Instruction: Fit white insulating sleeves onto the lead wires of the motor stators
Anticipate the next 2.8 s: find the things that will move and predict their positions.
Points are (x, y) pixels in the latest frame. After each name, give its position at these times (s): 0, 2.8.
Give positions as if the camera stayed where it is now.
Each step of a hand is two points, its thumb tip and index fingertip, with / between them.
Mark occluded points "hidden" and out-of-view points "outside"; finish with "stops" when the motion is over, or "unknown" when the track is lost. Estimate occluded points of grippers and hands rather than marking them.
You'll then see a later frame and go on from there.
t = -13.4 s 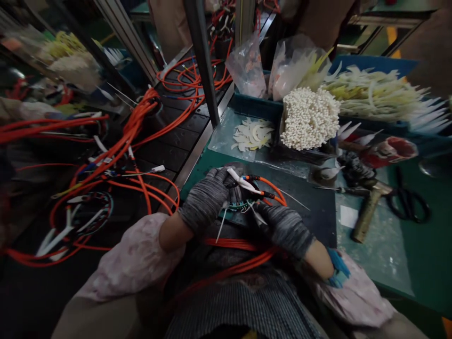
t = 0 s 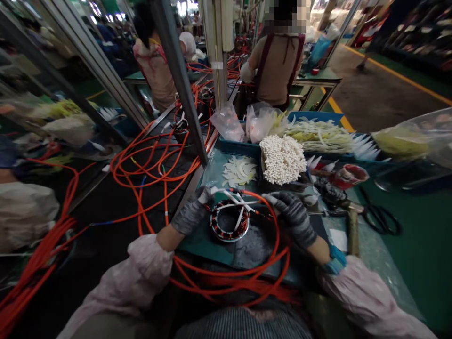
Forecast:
motor stator with orange cables: (230, 221) (218, 210)
left hand: (214, 190)/(218, 195) outside/(328, 322)

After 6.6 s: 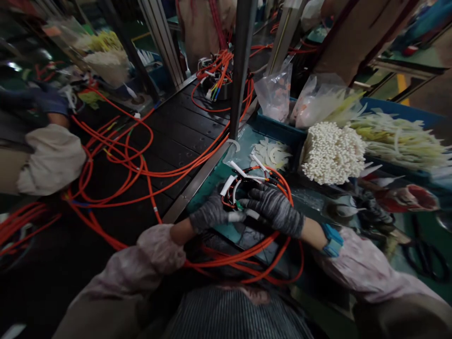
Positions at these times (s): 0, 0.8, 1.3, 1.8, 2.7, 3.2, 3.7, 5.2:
motor stator with orange cables: (238, 196) (252, 218) (259, 220) (269, 220) (282, 220) (262, 218) (240, 195) (242, 194)
right hand: (245, 214)/(239, 207) (259, 235)/(244, 230) (271, 233)/(262, 225) (269, 234)/(275, 207) (288, 231)/(282, 226) (267, 228)/(262, 213) (259, 196)/(251, 184) (321, 184)/(327, 182)

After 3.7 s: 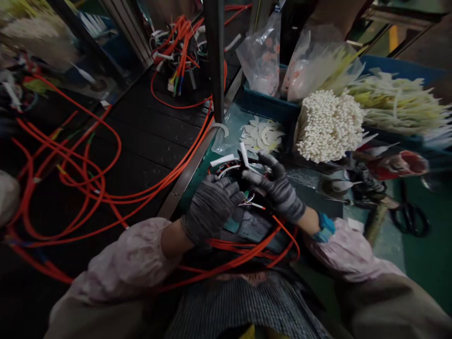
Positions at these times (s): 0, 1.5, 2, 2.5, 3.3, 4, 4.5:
thin metal needle tool: hidden hidden (271, 199) (267, 218) hidden hidden hidden
left hand: (239, 199)/(242, 198) (246, 201)/(242, 202) stops
right hand: (254, 183)/(245, 171) (318, 162)/(324, 159) (296, 188)/(299, 188) (293, 232)/(268, 233) (245, 194)/(243, 189) (253, 192)/(253, 190) (252, 191)/(250, 189)

